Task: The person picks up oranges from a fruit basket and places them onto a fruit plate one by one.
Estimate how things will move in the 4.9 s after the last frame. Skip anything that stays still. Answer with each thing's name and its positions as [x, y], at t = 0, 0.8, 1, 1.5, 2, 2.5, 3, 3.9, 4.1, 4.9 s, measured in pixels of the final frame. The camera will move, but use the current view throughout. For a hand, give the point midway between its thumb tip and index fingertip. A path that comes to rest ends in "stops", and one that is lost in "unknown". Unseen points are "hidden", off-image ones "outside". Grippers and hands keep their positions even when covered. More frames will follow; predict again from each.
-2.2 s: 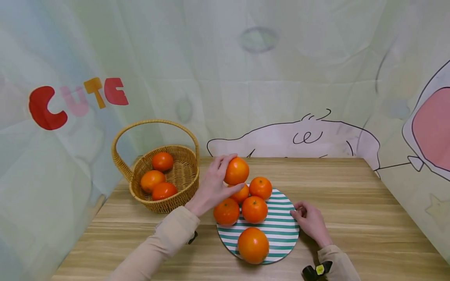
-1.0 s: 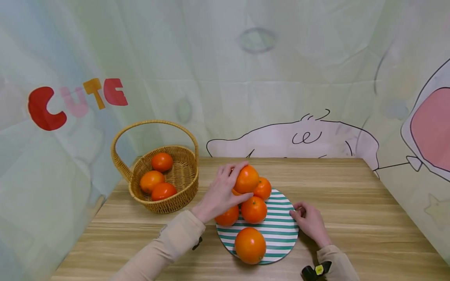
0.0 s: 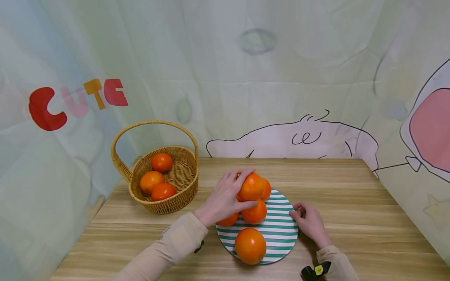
orange: [251, 187] [255, 190] [255, 190] [256, 191] [257, 193] [256, 194] [254, 195] [253, 195] [254, 195] [256, 197]
left hand: [247, 185] [250, 189] [250, 189] [252, 190] [253, 192] stops

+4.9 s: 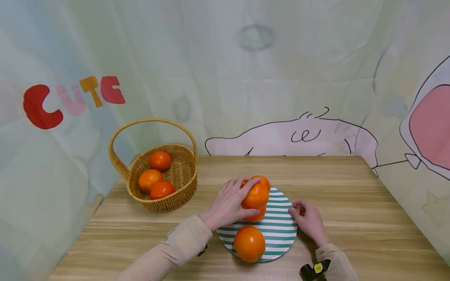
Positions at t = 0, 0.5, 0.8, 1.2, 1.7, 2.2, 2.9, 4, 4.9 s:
orange: [255, 195] [256, 196] [256, 197] [258, 199] [261, 200] [266, 204] [272, 207] [281, 216] [282, 213]
left hand: [251, 193] [253, 194] [253, 195] [255, 196] [257, 198] [262, 201] [268, 205] [275, 214] [275, 211]

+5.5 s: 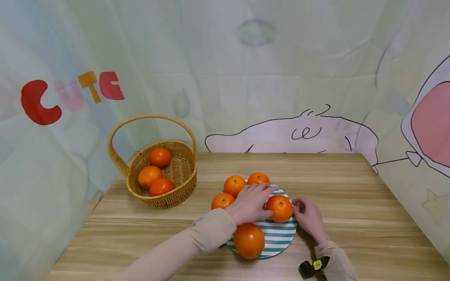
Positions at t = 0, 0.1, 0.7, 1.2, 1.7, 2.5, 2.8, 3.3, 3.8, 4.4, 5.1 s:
reddish orange: [162, 187] [162, 187] [162, 187] [163, 185] [165, 183] [172, 178] [176, 175] [174, 173] [177, 170] [181, 166] [188, 166]
left hand: [266, 198] [261, 192] [188, 165] [167, 173] [164, 178] [169, 169] [171, 165] [170, 163] [172, 161] [177, 160] [185, 161]

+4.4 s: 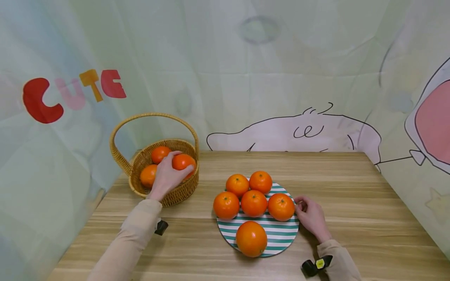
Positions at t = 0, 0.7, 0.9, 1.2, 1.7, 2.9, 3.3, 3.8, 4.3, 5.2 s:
reddish orange: [184, 165] [191, 164] [193, 164] [197, 164] [203, 164] [208, 167] [209, 168] [211, 167] [213, 168] [221, 174]
left hand: [179, 158] [187, 159] [190, 159] [194, 159] [201, 161] [207, 162] [209, 165] [210, 162] [209, 162] [220, 171]

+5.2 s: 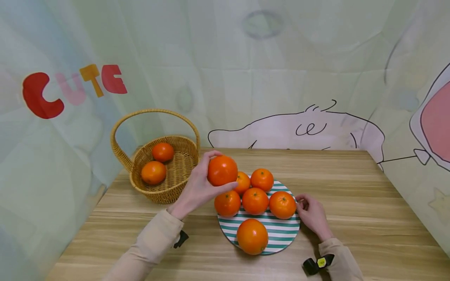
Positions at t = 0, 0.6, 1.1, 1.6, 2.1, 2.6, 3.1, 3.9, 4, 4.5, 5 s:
large orange: [252, 237] [252, 237] [249, 233] [245, 230] [242, 230] [238, 225] stops
reddish orange: [222, 171] [247, 187] [278, 225] [282, 235] [277, 234] [271, 229] stops
left hand: [221, 168] [243, 181] [274, 225] [279, 236] [274, 236] [266, 231] [259, 231] [239, 224] [239, 223] [241, 221] [262, 231]

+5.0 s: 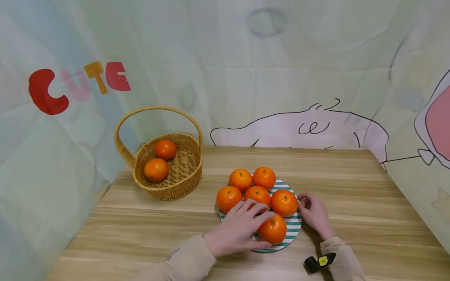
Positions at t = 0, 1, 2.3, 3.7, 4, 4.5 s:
light-colored orange: [156, 169] [156, 169] [158, 167] [167, 168] [168, 168] [169, 162]
left hand: [263, 228] [237, 185] [156, 164] [167, 166] [167, 164] [166, 158]

